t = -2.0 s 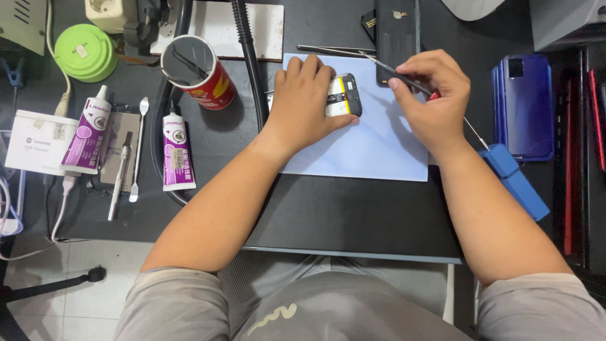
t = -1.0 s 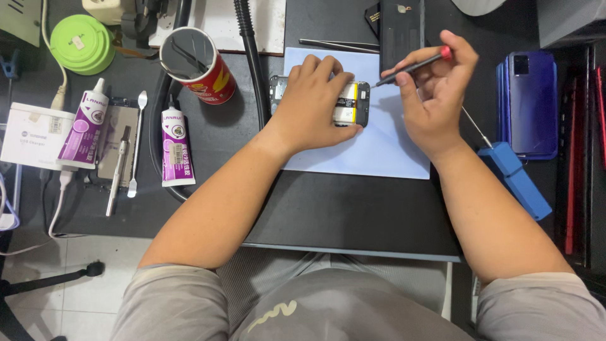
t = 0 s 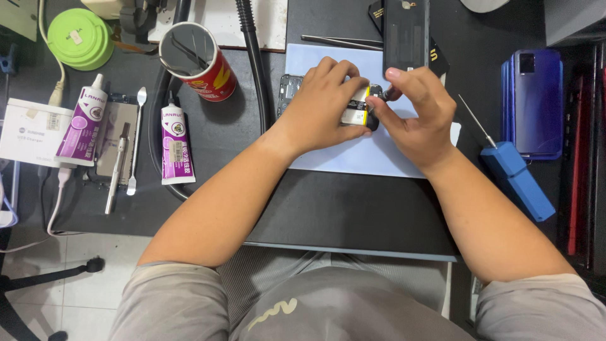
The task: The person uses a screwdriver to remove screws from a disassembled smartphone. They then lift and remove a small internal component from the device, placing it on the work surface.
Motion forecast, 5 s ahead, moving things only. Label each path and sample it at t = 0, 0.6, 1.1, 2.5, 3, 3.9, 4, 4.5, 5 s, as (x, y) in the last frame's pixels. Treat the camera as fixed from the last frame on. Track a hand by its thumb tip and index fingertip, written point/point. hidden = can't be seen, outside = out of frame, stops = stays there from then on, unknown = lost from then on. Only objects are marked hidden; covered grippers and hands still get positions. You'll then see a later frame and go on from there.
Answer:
black screwdriver with red cap: (390, 93) (391, 91) (395, 91) (393, 90) (392, 89) (393, 86) (394, 88) (392, 87) (410, 71)
right hand: (367, 100)/(387, 72) (381, 98)/(398, 74) (376, 98)/(398, 75) (391, 99)/(410, 69) (399, 95)/(408, 68) (396, 94)/(407, 65) (401, 93)/(407, 65) (380, 99)/(402, 65) (399, 82)/(435, 43)

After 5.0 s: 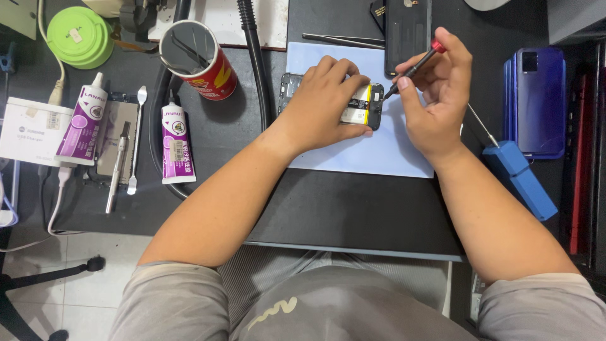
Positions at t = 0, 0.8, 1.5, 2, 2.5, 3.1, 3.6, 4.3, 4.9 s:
black screwdriver with red cap: (412, 70) (402, 88) (401, 92) (401, 78) (438, 52) (424, 63) (422, 64) (407, 75) (395, 83)
opened smartphone with exposed battery: (331, 101) (320, 87) (320, 87) (320, 87) (322, 89) stops
left hand: (368, 137)/(367, 83) (355, 109)/(350, 62) (352, 108)/(346, 62) (352, 107)/(347, 63) (354, 113)/(358, 69) (373, 95)/(364, 88) (371, 116)/(372, 81) (356, 118)/(354, 74) (356, 119)/(354, 74)
right hand: (401, 81)/(438, 41) (389, 92)/(414, 80) (390, 98)/(387, 84) (393, 82)/(392, 68) (424, 61)/(471, 38) (410, 68)/(465, 39) (407, 72)/(462, 35) (392, 82)/(429, 51) (380, 96)/(405, 67)

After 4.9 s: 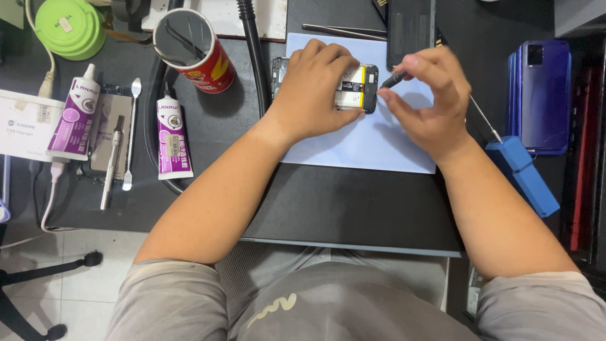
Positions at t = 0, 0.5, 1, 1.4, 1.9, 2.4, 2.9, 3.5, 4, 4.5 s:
black screwdriver with red cap: (398, 77) (398, 75) (407, 72) (408, 73) (406, 74) (411, 68) (409, 68) (411, 64) (412, 65) (411, 69)
right hand: (381, 90)/(408, 60) (394, 81)/(416, 52) (406, 80)/(428, 46) (412, 79)/(428, 47) (394, 83)/(428, 48) (411, 74)/(433, 34) (394, 79)/(430, 40) (397, 77)/(436, 36) (398, 77)/(439, 37) (396, 82)/(432, 43)

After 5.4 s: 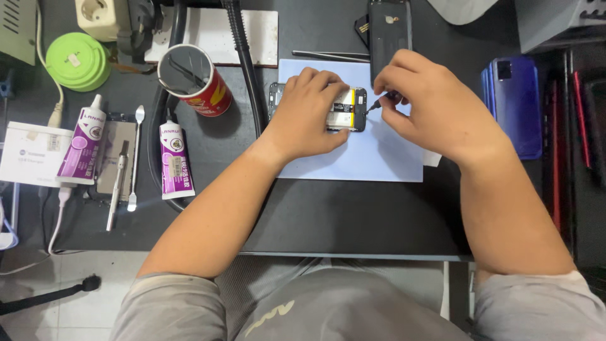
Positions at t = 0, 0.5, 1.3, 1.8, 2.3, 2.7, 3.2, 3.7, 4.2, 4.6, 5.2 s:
black screwdriver with red cap: (386, 99) (388, 97) (398, 99) (403, 99) (406, 100) (403, 105) (403, 104) (401, 105) (403, 103) (415, 107) (401, 116)
right hand: (385, 105)/(383, 92) (375, 111)/(376, 89) (392, 112)/(392, 96) (404, 111)/(401, 96) (413, 103)/(400, 88) (410, 109)/(397, 96) (410, 107)/(397, 96) (410, 108)/(400, 99) (405, 107)/(396, 97) (414, 117)/(413, 98) (399, 124)/(397, 112)

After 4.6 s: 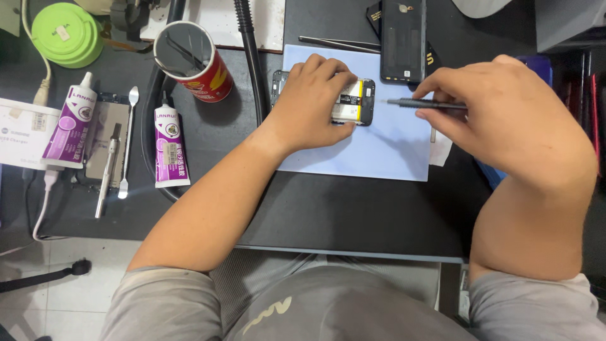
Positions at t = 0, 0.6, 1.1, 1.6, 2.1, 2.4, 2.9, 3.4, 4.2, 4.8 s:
black screwdriver with red cap: (424, 103) (408, 112) (408, 113) (406, 113) (398, 115) (382, 118) (389, 118) (402, 116) stops
right hand: (423, 114)/(423, 94) (406, 121)/(404, 107) (407, 122)/(408, 112) (404, 121)/(405, 112) (397, 126)/(398, 114) (375, 113)/(397, 106) (381, 127)/(373, 97) (394, 131)/(389, 96) (395, 127)/(390, 109) (402, 125)/(387, 107)

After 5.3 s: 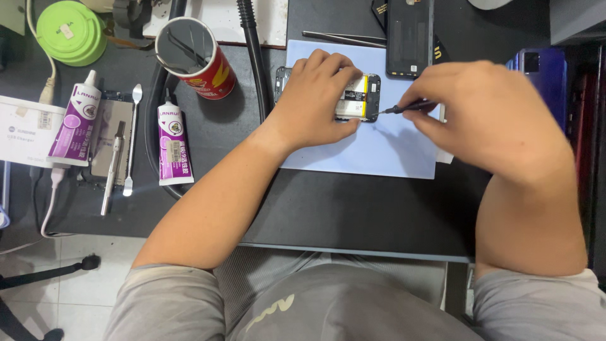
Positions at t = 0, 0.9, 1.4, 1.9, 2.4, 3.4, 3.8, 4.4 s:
black screwdriver with red cap: (415, 106) (410, 104) (413, 106) (417, 113) (414, 119) (412, 120) (405, 131) (401, 130)
left hand: (351, 120)/(356, 77) (354, 123)/(358, 83) (356, 124)/(360, 82) (368, 122)/(368, 118) (369, 119)/(368, 117) (366, 114)/(367, 107) (379, 100)/(374, 95) (371, 104)/(367, 97)
right hand: (416, 118)/(412, 104) (420, 107)/(409, 97) (425, 109)/(413, 98) (424, 121)/(418, 99) (416, 128)/(415, 102) (415, 127)/(411, 101) (398, 135)/(399, 116) (403, 130)/(396, 116)

